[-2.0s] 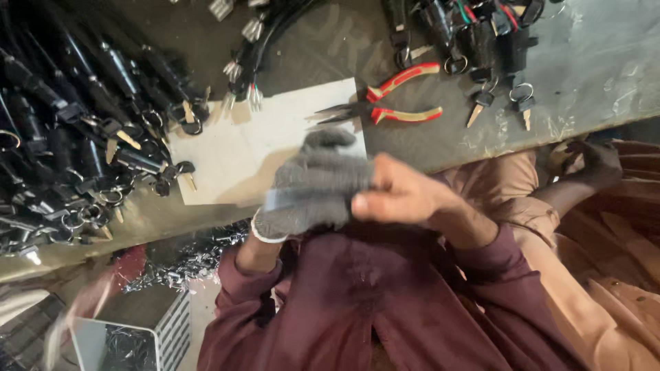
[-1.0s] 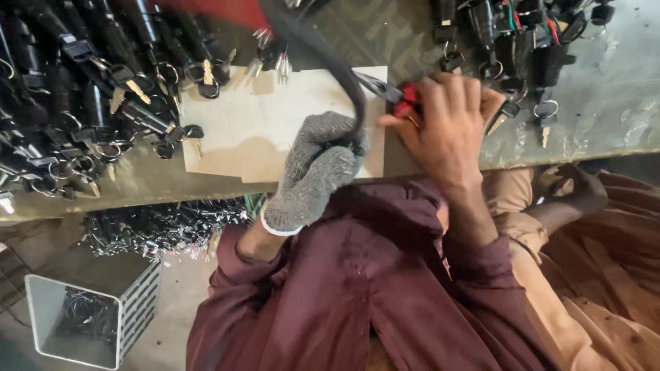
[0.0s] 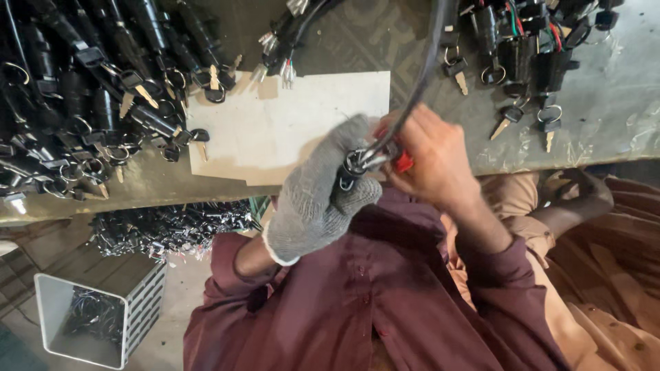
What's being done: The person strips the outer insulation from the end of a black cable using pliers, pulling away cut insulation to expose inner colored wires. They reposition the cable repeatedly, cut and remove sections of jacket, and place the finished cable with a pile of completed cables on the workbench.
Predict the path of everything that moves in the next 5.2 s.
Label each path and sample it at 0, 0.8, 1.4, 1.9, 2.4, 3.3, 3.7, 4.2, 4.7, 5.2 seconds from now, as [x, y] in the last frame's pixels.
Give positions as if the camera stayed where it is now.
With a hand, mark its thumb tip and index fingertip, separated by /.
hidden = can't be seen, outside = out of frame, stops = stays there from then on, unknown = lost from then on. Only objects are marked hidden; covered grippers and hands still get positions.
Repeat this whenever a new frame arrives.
red and yellow long-nose pliers: [395, 155] [387, 164] [403, 165] [396, 112] stops
black cable with ignition switch: [410, 108] [429, 108] [450, 131] hidden hidden hidden hidden hidden hidden hidden
black cable with ignition switch: hidden hidden hidden hidden [579, 87] [314, 155] [486, 242] [360, 79] [305, 142] [311, 144]
left hand: [377, 186]/[348, 116] [365, 166]/[342, 118] [372, 197]/[378, 135] [193, 94]/[68, 58] [459, 172]/[464, 123] [332, 185]/[348, 183] [427, 253]/[440, 239] [338, 127]/[366, 101] [362, 160]/[357, 140] [371, 162]/[354, 134]
right hand: [387, 151]/[388, 130] [367, 170]/[387, 149] [377, 165]/[387, 135] [456, 16]/outside [556, 117]/[508, 125] [369, 187]/[378, 174] outside/[628, 259] [416, 123]/[417, 97] [371, 171]/[387, 117] [377, 160]/[374, 128]

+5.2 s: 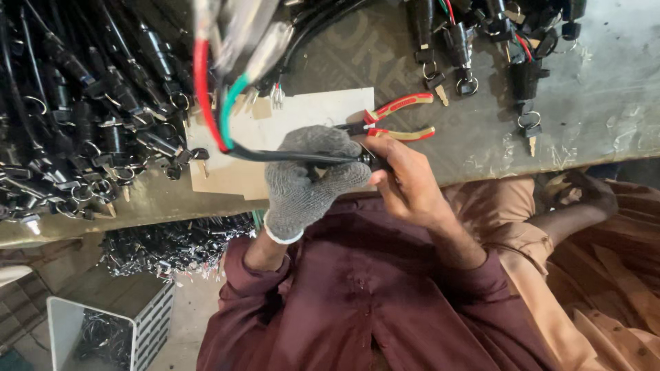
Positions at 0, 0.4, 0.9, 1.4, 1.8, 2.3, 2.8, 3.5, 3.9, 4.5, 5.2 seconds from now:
red and yellow long-nose pliers: [371, 126] [371, 126] [371, 126] [371, 126] [371, 126] [371, 126] [371, 126] [371, 126] [371, 126] [374, 121] [383, 158]
black cable with ignition switch: [304, 158] [311, 152] [311, 146] [380, 96] [378, 102] [340, 148] [366, 166] [368, 109] [382, 117] [350, 85] [439, 165]
left hand: [362, 172]/[344, 146] [355, 166]/[349, 154] [345, 180]/[336, 134] [366, 166]/[352, 114] [373, 166]/[363, 139] [361, 159]/[356, 139] [358, 165]/[356, 125] [370, 194]/[380, 158] [377, 181]/[382, 163] [319, 135]/[332, 113] [373, 187]/[366, 145]
right hand: [368, 171]/[364, 141] [364, 170]/[362, 140] [365, 175]/[361, 141] [386, 146]/[369, 133] [377, 160]/[366, 137] [369, 164]/[370, 152] [371, 167]/[365, 147] [374, 182]/[348, 165] [376, 183]/[359, 158] [368, 141]/[386, 100] [370, 160]/[380, 136]

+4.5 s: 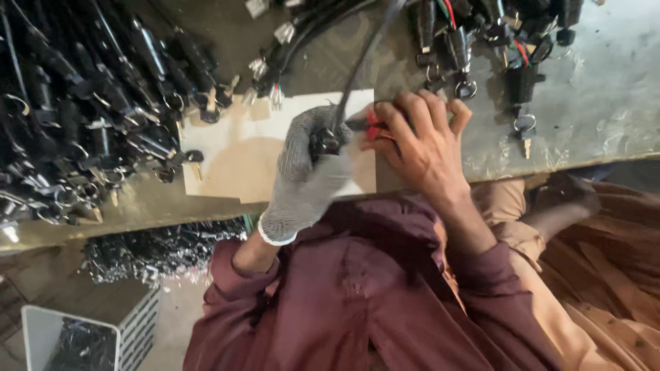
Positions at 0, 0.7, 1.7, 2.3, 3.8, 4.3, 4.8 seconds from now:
red and yellow long-nose pliers: [372, 124] [385, 162] [393, 171] [387, 171] [388, 118] stops
black cable with ignition switch: [349, 88] [436, 167] [416, 138] [405, 151] hidden hidden hidden
left hand: [318, 138]/[330, 115] [371, 190]/[363, 148] [366, 188]/[343, 149] [360, 198]/[358, 144] [346, 154]/[319, 101] [377, 173]/[377, 124] [407, 182]/[402, 121]
right hand: [364, 143]/[383, 103] [368, 163]/[379, 139] [375, 168]/[398, 152] [355, 163]/[383, 154] unknown

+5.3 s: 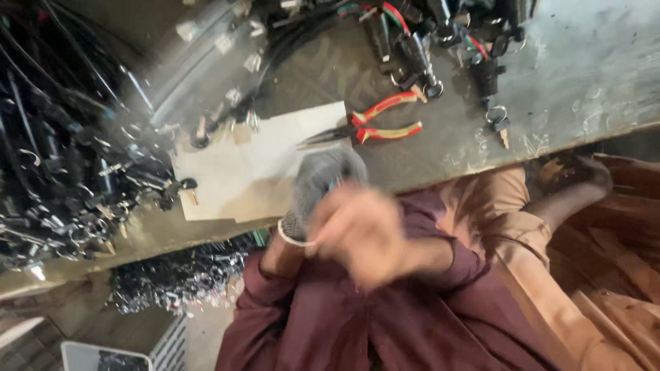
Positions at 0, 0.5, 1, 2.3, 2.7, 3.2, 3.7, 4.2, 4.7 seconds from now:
red and yellow long-nose pliers: [357, 128] [357, 128] [357, 128] [357, 128] [357, 128] [357, 128] [357, 128] [368, 127] [378, 164]
black cable with ignition switch: [325, 183] [266, 152] [457, 270] [290, 173] [292, 124] [297, 134] [328, 101] [347, 97] [399, 140]
left hand: [369, 208]/[365, 197] [299, 168]/[306, 160] [433, 287]/[443, 271] [364, 184]/[344, 153] [356, 170]/[350, 144] [356, 186]/[363, 156] [351, 159]/[360, 138] [327, 160]/[336, 142] [367, 210]/[349, 144]
right hand: [348, 218]/[331, 224] [323, 184]/[325, 164] [598, 219]/[531, 261] [385, 170]/[365, 143] [368, 163]/[361, 140] [359, 178]/[347, 175] [364, 163]/[361, 139] [355, 147]/[376, 104] [364, 162]/[374, 147]

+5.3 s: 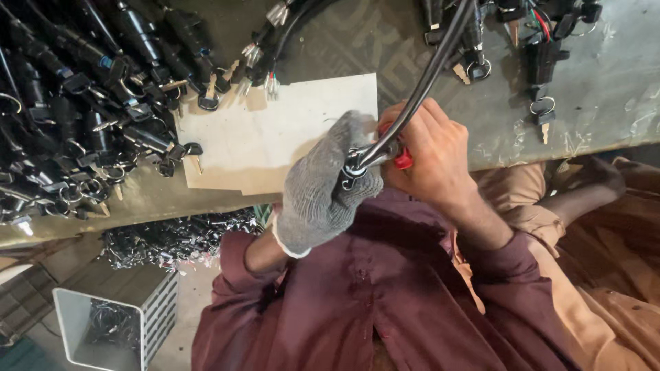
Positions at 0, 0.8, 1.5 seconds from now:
black cable with ignition switch: [410, 108] [417, 100] [421, 133]
left hand: [374, 173]/[348, 117] [351, 160]/[342, 113] [369, 183]/[364, 119]
right hand: [378, 142]/[389, 123] [378, 164]/[394, 143] [375, 162]/[387, 133]

